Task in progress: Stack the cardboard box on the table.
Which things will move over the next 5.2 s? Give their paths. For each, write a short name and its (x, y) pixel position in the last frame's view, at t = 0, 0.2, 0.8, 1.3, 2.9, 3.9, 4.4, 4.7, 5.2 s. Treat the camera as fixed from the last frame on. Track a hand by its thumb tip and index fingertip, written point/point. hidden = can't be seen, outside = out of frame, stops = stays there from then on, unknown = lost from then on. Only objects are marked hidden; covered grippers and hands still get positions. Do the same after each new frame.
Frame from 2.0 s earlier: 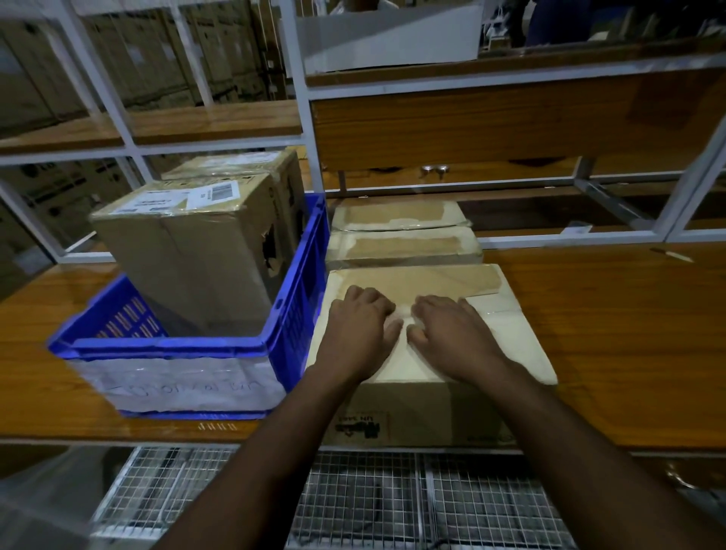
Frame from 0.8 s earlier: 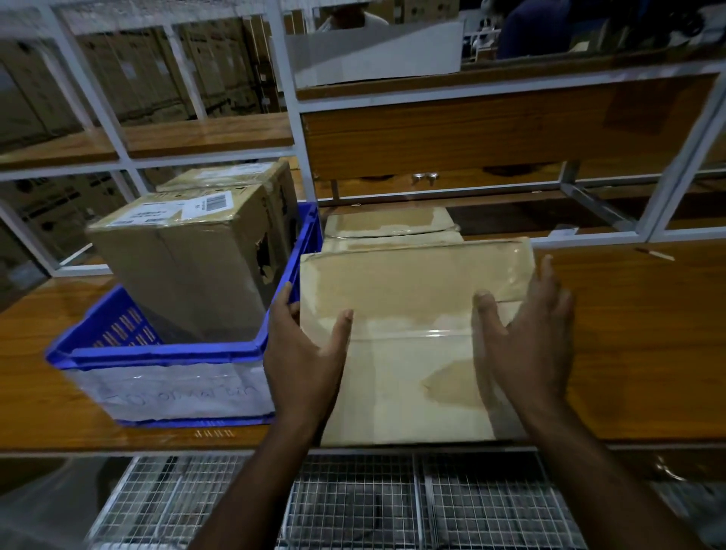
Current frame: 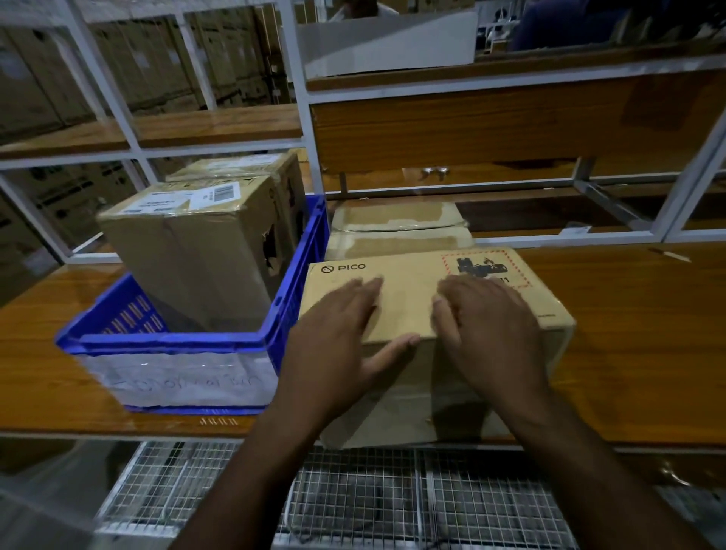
PICO cardboard box with peeled patches: (431, 340) (430, 341) (423, 345) (433, 345) (453, 311) (440, 316) (437, 330) (435, 342) (428, 373)
left hand: (413, 331)/(377, 275) (402, 307)/(396, 278) (359, 308)/(349, 271) (339, 318)/(306, 284) (411, 277)/(404, 261) (389, 405)/(381, 376) unknown
right hand: (442, 295)/(439, 284) (417, 298)/(419, 283) (461, 291)/(466, 277) (539, 318)/(541, 327) (508, 268)/(504, 252) (508, 398)/(515, 362) unknown

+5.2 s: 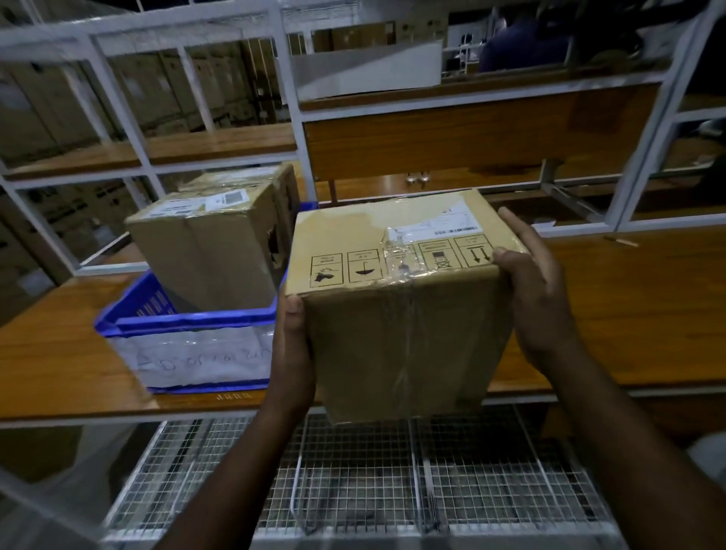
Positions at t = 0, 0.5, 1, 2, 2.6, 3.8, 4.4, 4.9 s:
PICO cardboard box with peeled patches: (406, 304) (405, 304) (402, 299) (442, 295) (433, 263) (397, 206) (390, 183) (378, 153)
left hand: (303, 297)/(311, 271) (311, 275)/(325, 263) (385, 278)/(381, 257) (339, 350)/(357, 349) (289, 312)/(327, 297) (300, 261)/(298, 227) (285, 204)/(293, 190) (289, 147)/(306, 134)
right hand: (498, 250)/(500, 206) (481, 257)/(490, 219) (409, 279)/(417, 257) (481, 254)/(500, 236) (587, 213)/(572, 236) (513, 193)/(484, 192) (491, 169)/(464, 169) (482, 129)/(476, 133)

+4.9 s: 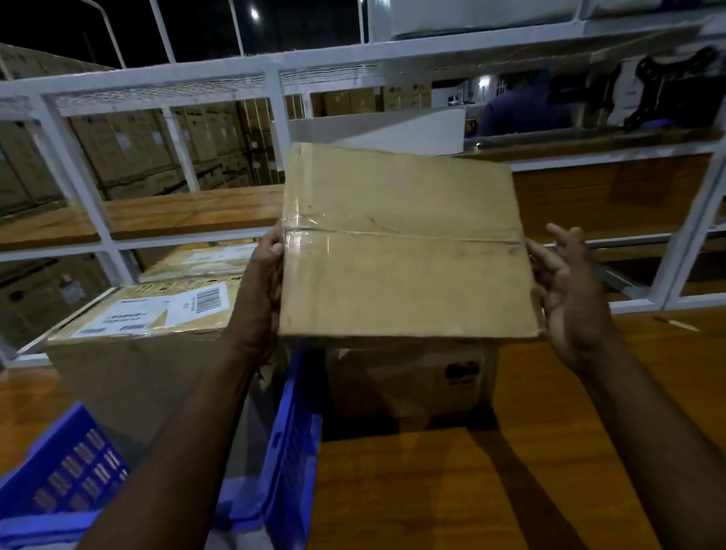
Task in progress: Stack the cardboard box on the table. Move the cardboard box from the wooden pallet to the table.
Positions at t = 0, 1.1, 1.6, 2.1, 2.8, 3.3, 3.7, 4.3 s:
PICO cardboard box with peeled patches: (406, 244) (405, 288) (410, 286) (405, 287) (399, 294) (399, 294) hidden hidden
left hand: (289, 247)/(312, 226) (299, 256)/(313, 257) (363, 262)/(361, 249) (393, 285)/(368, 247) (374, 347)/(348, 305) outside/(161, 523) unknown
right hand: (572, 229)/(543, 224) (484, 248)/(491, 242) (481, 251)/(490, 224) (434, 279)/(441, 246) (386, 350)/(389, 307) (254, 502)/(252, 434) outside unknown

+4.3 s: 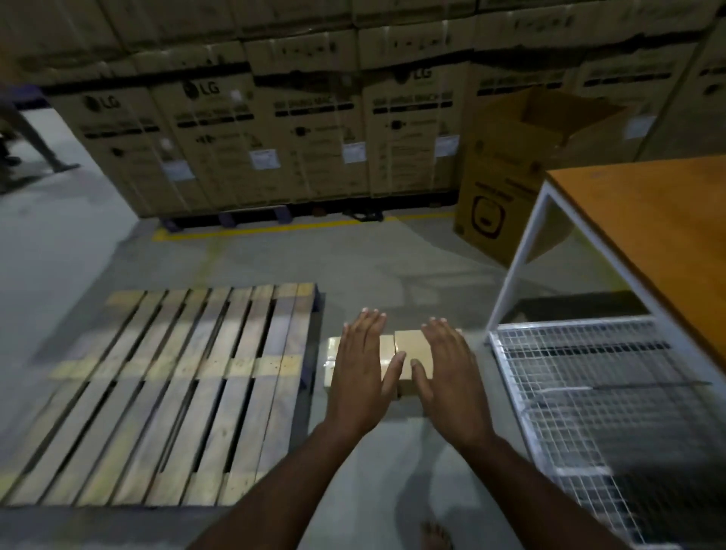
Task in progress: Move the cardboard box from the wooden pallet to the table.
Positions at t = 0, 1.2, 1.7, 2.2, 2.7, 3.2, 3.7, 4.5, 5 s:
PICO cardboard box with torn tape strip: (361, 365) (361, 365) (361, 365) (361, 363) (358, 340) (366, 286) (412, 286) outside hidden
left hand: (399, 350)/(381, 316) (342, 318)/(336, 308) (353, 352)/(348, 346) (342, 367)/(330, 366) (330, 330)/(321, 327) (325, 276)/(312, 277) (359, 249)/(348, 248) (662, 397)/(631, 415) unknown
right hand: (418, 358)/(424, 327) (359, 322)/(369, 311) (373, 355)/(383, 348) (374, 360)/(388, 357) (379, 333)/(391, 334) (399, 273)/(408, 274) (463, 295)/(470, 300) outside unknown

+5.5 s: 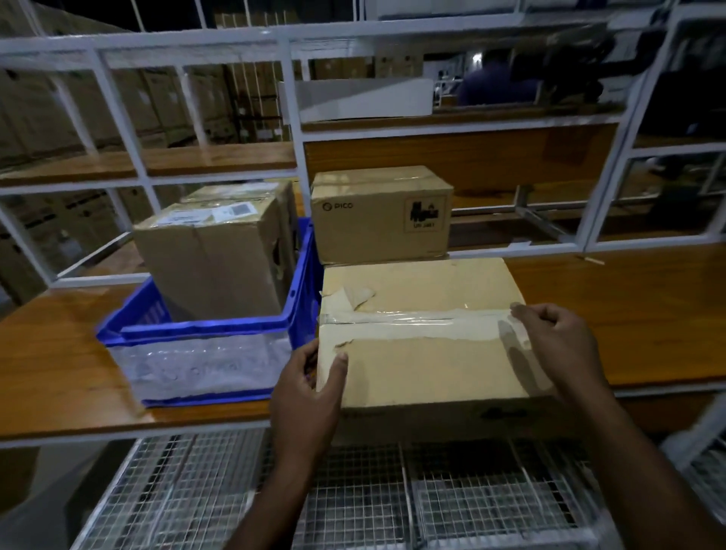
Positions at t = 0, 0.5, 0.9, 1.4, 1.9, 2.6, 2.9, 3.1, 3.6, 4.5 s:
PICO cardboard box with torn tape strip: (429, 346) (405, 344) (406, 329) (415, 322) (414, 320) (417, 328) (417, 327) (417, 327) (417, 330) (422, 303)
left hand: (342, 354)/(326, 340) (357, 344)/(321, 317) (368, 328)/(348, 297) (416, 345)/(400, 313) (414, 351)/(380, 312) (381, 303)/(367, 293) (390, 305)/(385, 290) (391, 303)/(383, 282) (369, 292)/(341, 279) (358, 292)/(331, 282)
right hand: (515, 302)/(516, 313) (473, 296)/(478, 303) (462, 290)/(464, 293) (420, 340)/(421, 327) (425, 338)/(433, 324) (435, 305)/(440, 292) (413, 300)/(424, 301) (397, 304)/(397, 282) (418, 294)/(438, 278) (468, 265)/(523, 239)

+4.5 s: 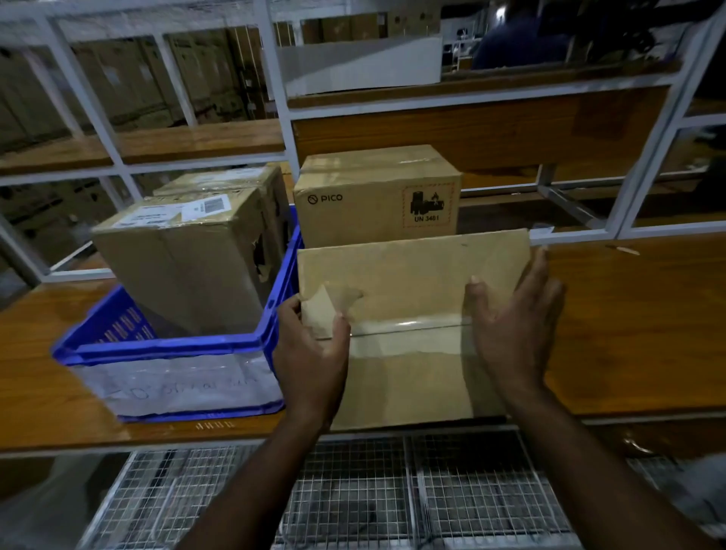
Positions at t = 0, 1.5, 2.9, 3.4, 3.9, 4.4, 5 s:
PICO cardboard box with torn tape strip: (414, 329) (407, 331) (407, 342) (396, 338) stops
left hand: (339, 311)/(307, 298) (371, 292)/(355, 265) (359, 343)/(317, 307) (396, 364)/(376, 322) (392, 346)/(381, 325) (380, 321)/(370, 289) (364, 309)/(345, 288)
right hand: (474, 278)/(546, 247) (398, 285)/(413, 262) (466, 312)/(511, 294) (426, 340)/(429, 325) (399, 335)/(399, 330) (386, 310)/(388, 283) (392, 298)/(416, 280)

